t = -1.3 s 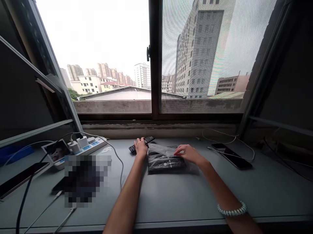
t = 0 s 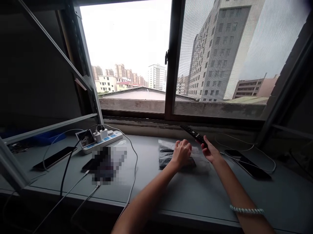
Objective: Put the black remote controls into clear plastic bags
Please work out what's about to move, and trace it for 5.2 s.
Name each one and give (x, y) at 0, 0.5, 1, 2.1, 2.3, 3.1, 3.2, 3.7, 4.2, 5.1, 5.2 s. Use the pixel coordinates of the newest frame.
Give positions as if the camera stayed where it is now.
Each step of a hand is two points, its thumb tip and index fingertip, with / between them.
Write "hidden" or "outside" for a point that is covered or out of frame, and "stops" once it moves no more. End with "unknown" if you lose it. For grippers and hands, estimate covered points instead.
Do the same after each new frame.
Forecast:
black remote control: (195, 136) (194, 134) (197, 131) (203, 134) (200, 141) (202, 145) (203, 145) (187, 145) (178, 144) (187, 137) (187, 138)
clear plastic bag: (177, 148) (169, 147) (162, 146) (162, 144) (163, 145) (166, 153) (166, 153) (160, 152) (163, 143) (175, 140) (175, 140)
left hand: (190, 150)/(191, 149) (180, 151)/(184, 144) (175, 146)/(177, 150) (176, 142)/(177, 141) (177, 143)/(178, 140) (194, 154)/(188, 152) (194, 154)/(187, 152) (185, 149)/(181, 147) (182, 144)/(181, 142) (179, 142)/(176, 138) (180, 144)/(176, 139)
right hand: (203, 137)/(200, 139) (200, 137)/(199, 138) (199, 137)/(198, 132) (215, 134)/(216, 132) (214, 136)/(211, 134) (218, 135)/(214, 134) (216, 134)/(213, 134) (197, 138)/(194, 138) (186, 143)/(184, 139) (206, 133)/(197, 131) (206, 133)/(196, 131)

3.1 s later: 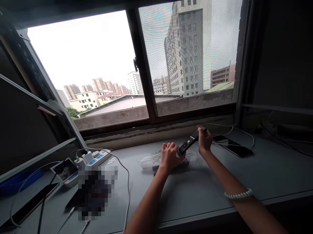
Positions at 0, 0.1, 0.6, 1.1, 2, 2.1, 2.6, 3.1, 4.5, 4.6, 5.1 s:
black remote control: (189, 142) (189, 142) (174, 147) (166, 148) (173, 139) (173, 139) (172, 141) (167, 144) (163, 157) (162, 157) (173, 176)
clear plastic bag: (158, 160) (158, 160) (152, 161) (153, 151) (164, 144) (164, 145) (165, 145) (166, 145) (165, 155) (164, 155) (175, 175)
left hand: (184, 153)/(178, 153) (184, 153)/(178, 153) (175, 150)/(171, 149) (171, 146)/(170, 145) (168, 145)/(164, 142) (170, 146)/(165, 143) (169, 148)/(166, 143) (170, 148)/(167, 140) (176, 152)/(177, 141) (176, 150)/(176, 142) (194, 173)/(196, 172)
right hand: (200, 129)/(197, 128) (198, 129)/(196, 128) (182, 137)/(181, 137) (173, 145)/(171, 142) (190, 129)/(182, 130) (190, 130)/(181, 130) (188, 131)/(187, 133) unknown

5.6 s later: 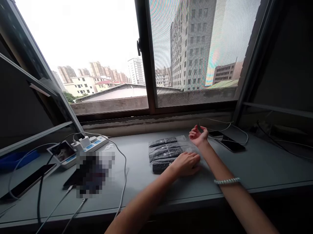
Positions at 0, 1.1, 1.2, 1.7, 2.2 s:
left hand: (200, 168)/(198, 165) (181, 148)/(171, 141) (181, 147)/(172, 141) (149, 138)/(148, 139) (149, 142)/(150, 144)
right hand: (200, 128)/(197, 126) (189, 129)/(195, 133) (190, 128)/(195, 133) (186, 130)/(186, 134) (178, 140)/(180, 143)

